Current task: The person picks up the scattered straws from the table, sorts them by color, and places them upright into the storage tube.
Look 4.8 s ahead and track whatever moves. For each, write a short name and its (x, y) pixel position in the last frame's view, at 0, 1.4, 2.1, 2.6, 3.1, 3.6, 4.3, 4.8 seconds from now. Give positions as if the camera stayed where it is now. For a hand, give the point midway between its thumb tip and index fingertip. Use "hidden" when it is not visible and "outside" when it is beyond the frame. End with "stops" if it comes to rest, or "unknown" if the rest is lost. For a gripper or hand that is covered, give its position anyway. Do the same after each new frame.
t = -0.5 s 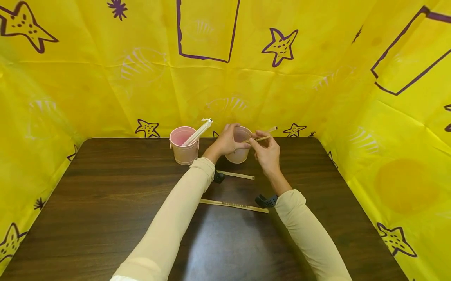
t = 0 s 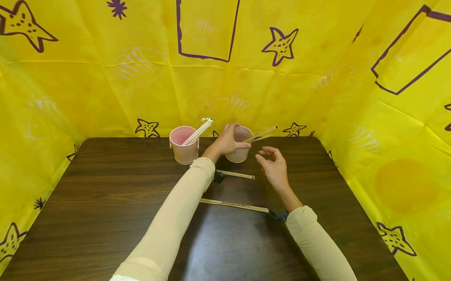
brown paper-wrapped straw: (234, 205) (232, 206) (255, 194) (276, 150) (272, 133) (261, 134) (258, 130) (258, 131)
right hand: (257, 153) (230, 209) (253, 197) (273, 151) (272, 133) (257, 134) (253, 134) (255, 152)

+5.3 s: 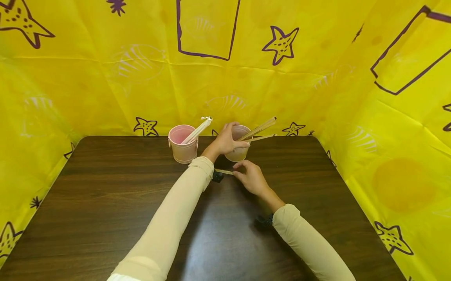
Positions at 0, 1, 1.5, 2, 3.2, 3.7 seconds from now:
brown paper-wrapped straw: (228, 173) (227, 193) (240, 193) (254, 160) (269, 124) (262, 126)
right hand: (232, 171) (235, 190) (246, 192) (257, 170) (259, 126) (251, 128)

